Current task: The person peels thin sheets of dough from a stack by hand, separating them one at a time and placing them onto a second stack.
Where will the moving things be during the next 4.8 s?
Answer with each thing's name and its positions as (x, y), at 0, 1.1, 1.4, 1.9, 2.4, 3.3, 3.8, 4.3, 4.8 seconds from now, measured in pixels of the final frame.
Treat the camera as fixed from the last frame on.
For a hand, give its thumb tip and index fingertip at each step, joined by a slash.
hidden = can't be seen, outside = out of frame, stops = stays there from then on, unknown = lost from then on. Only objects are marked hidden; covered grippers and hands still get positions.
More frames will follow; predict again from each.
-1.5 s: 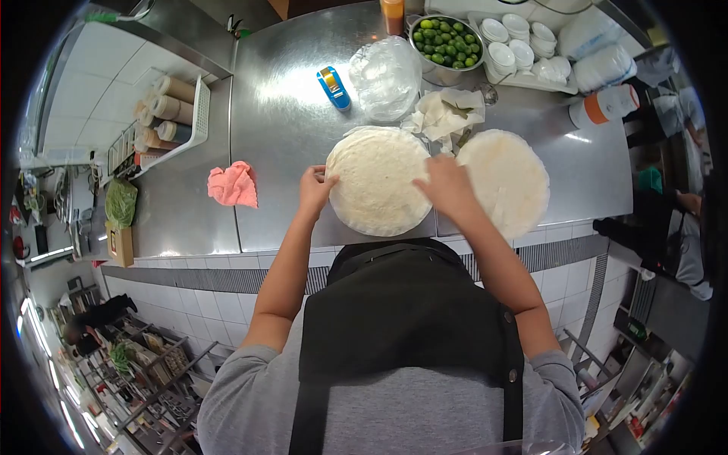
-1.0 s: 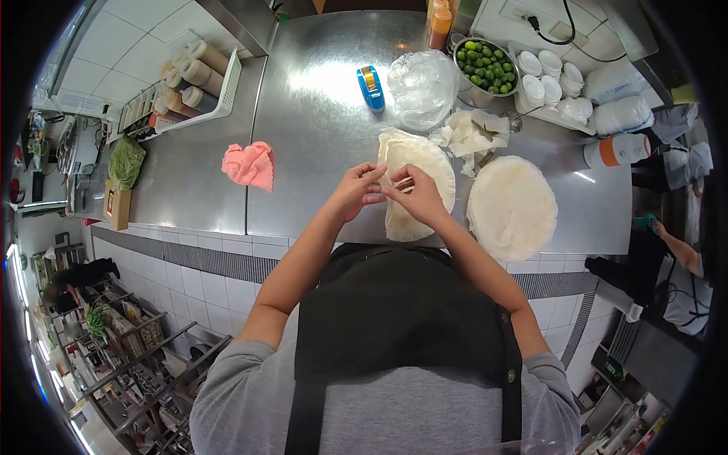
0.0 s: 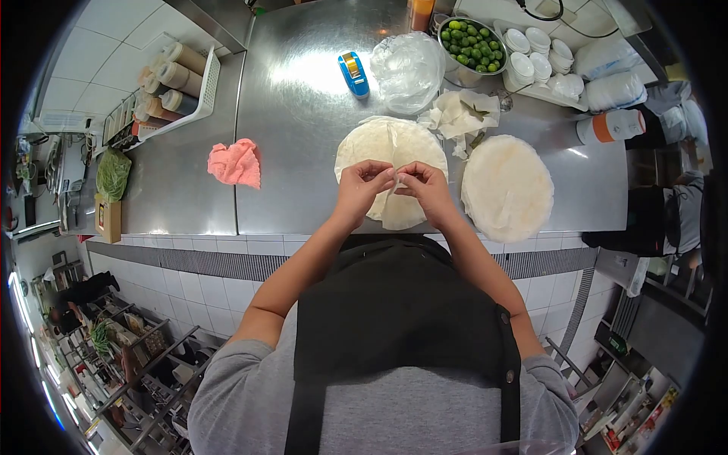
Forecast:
thin round dough sheet: (394, 173) (410, 166) (402, 164) (404, 165) (397, 175) (399, 166) (407, 167) (413, 186) (414, 145)
left hand: (392, 170)/(392, 170) (414, 191)/(400, 185) (403, 173)/(400, 175) (412, 175)/(411, 174) (399, 174)/(395, 174) (383, 166)/(374, 164) (386, 138)/(383, 141) (410, 168)/(413, 170) (417, 159)/(410, 136)
right hand: (399, 175)/(396, 174) (418, 152)/(416, 150) (417, 171)/(414, 164) (421, 176)/(417, 174) (412, 179)/(410, 181) (431, 161)/(430, 156) (443, 157)/(439, 158) (436, 156)/(439, 160) (421, 153)/(423, 150)

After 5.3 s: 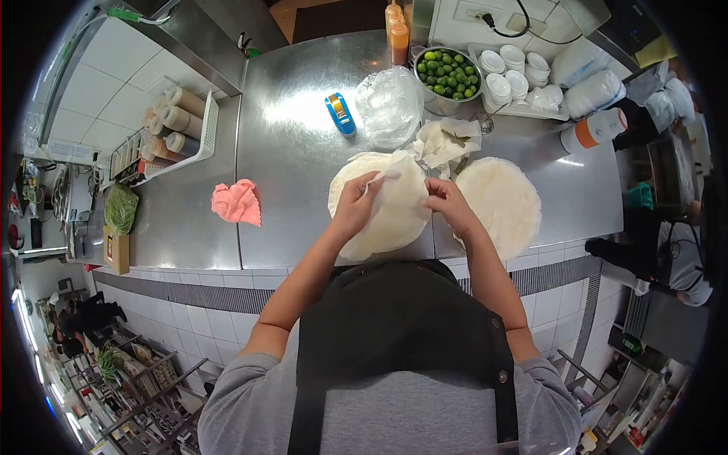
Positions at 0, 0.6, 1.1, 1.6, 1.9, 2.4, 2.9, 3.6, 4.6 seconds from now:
thin round dough sheet: (389, 205) (390, 184) (390, 184) (398, 185) (374, 174) (391, 191) (298, 184) (264, 216) (419, 207)
thin round dough sheet: hidden hidden hidden hidden (429, 186) (433, 200) (429, 145) (383, 198) (385, 199)
small green leaf strip: hidden hidden hidden hidden hidden hidden (307, 182) (291, 176) hidden
left hand: (378, 176)/(390, 176) (371, 190)/(369, 165) (384, 170)/(375, 170) (399, 179)/(402, 178) (350, 167)/(355, 165) (395, 184)/(386, 183) (267, 182)/(269, 182) (247, 184)/(250, 187) (425, 204)/(426, 203)
right hand: (418, 198)/(414, 190) (421, 176)/(417, 164) (433, 177)/(428, 173) (420, 183)/(424, 181) (445, 157)/(444, 166) (423, 180)/(423, 180) (488, 128)/(484, 132) (423, 180)/(428, 171) (436, 210)/(431, 180)

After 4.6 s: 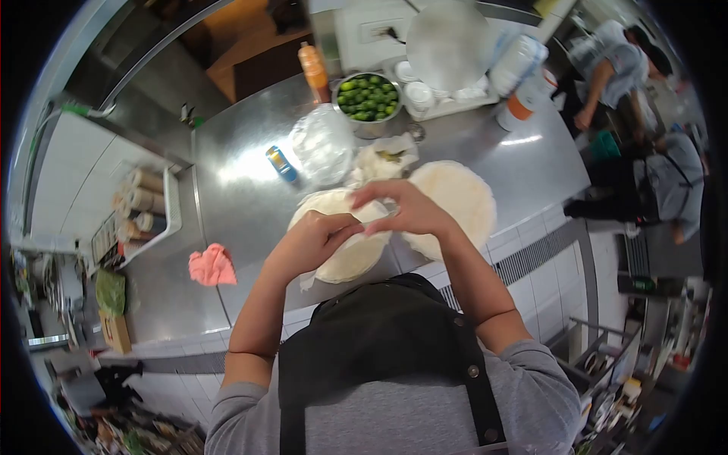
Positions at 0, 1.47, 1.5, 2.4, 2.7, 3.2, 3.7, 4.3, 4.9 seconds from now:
thin round dough sheet: (347, 233) (449, 208) (450, 209) (442, 208) stops
thin round dough sheet: (338, 235) (338, 235) (338, 235) (338, 235) (340, 233) (336, 236) (352, 233) stops
left hand: (353, 229)/(355, 228) (417, 243)/(429, 239) (415, 244)/(428, 241) (317, 254)/(317, 243) (301, 259)/(296, 257) (319, 244)/(313, 248) (347, 235)/(341, 226) (338, 225)/(340, 223) (334, 224)/(334, 227)
right hand: (367, 231)/(356, 205) (475, 247)/(471, 241) (475, 247)/(470, 241) (418, 215)/(433, 180) (377, 217)/(384, 179) (334, 252)/(330, 239) (343, 219)/(345, 224) (344, 218)/(344, 220) (353, 220)/(353, 221)

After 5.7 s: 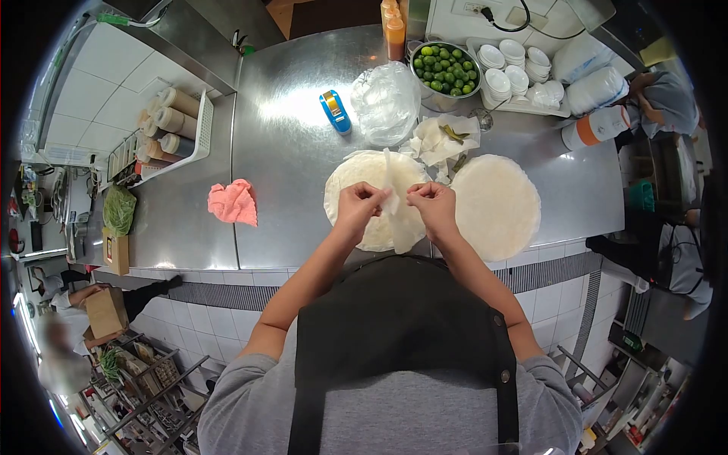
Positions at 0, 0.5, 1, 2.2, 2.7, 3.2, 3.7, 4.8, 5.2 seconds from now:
thin round dough sheet: (398, 201) (401, 199) (405, 198) (395, 195) (396, 196) (399, 199) (404, 190) (406, 180) (390, 187)
left hand: (389, 190)/(380, 198) (391, 190)/(388, 193) (398, 185)/(384, 193) (376, 161)/(376, 162) (381, 178)/(381, 178) (404, 173)/(396, 167) (401, 183)/(402, 185) (397, 170)/(397, 177) (360, 158)/(364, 161)
right hand: (407, 195)/(412, 198) (403, 181)/(403, 186) (403, 185)/(400, 187) (444, 155)/(443, 152) (408, 174)/(418, 179) (409, 180)/(420, 185) (407, 179)/(416, 183) (404, 179)/(421, 172) (417, 175)/(420, 180)

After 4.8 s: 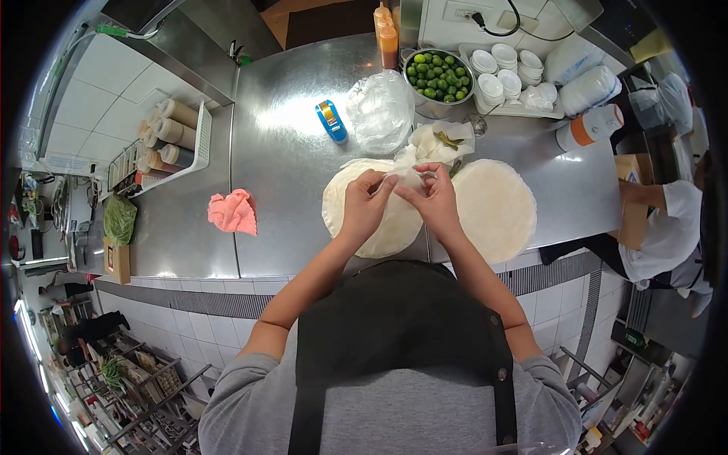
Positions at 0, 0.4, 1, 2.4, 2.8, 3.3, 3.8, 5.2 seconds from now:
thin round dough sheet: (400, 188) (386, 194) (390, 191) (392, 180) (383, 184) (390, 195) (387, 191) (389, 183)
left hand: (391, 178)/(392, 184) (355, 167)/(360, 170) (380, 168)/(382, 170) (382, 179)/(386, 175) (355, 167)/(362, 167) (386, 182)/(379, 177) (394, 184)/(392, 187) (383, 181)/(381, 175)
right hand: (398, 186)/(415, 180) (412, 182)/(414, 187) (411, 183)/(423, 192) (403, 191)/(409, 191) (406, 177)/(408, 187) (407, 190)/(410, 194) (389, 190)/(406, 186) (405, 181)/(410, 177)

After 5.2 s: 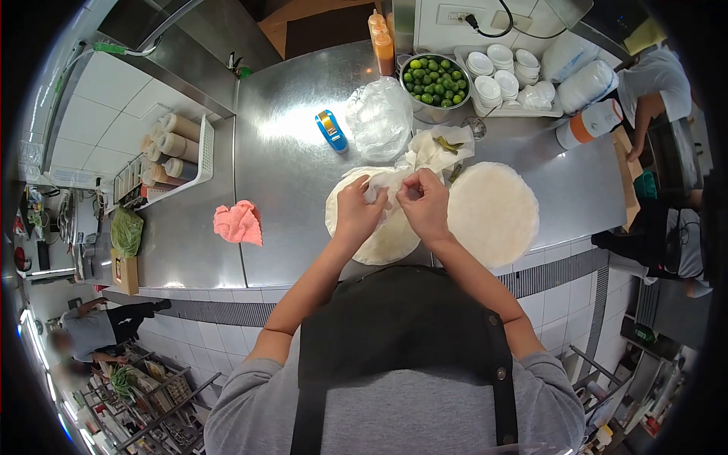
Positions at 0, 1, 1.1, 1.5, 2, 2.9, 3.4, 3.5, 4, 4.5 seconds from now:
thin round dough sheet: (389, 191) (378, 186) (378, 186) (380, 195) (376, 197) (378, 202) (391, 208) (392, 206) (389, 200) (382, 189)
left hand: (383, 190)/(381, 183) (373, 180)/(374, 175) (377, 181)/(377, 176) (364, 177)/(365, 174) (377, 177)/(368, 174) (365, 182)/(371, 182) (385, 180)/(378, 183) (373, 172)/(369, 178) (385, 178)/(386, 174) (327, 155)/(334, 154)
right hand: (405, 188)/(409, 184) (396, 184)/(400, 172) (389, 182)/(393, 173) (397, 174)/(397, 179) (398, 180)/(397, 183) (409, 181)/(433, 193) (406, 187)/(408, 196) (417, 182)/(425, 194) (400, 181)/(400, 187) (432, 158)/(424, 163)

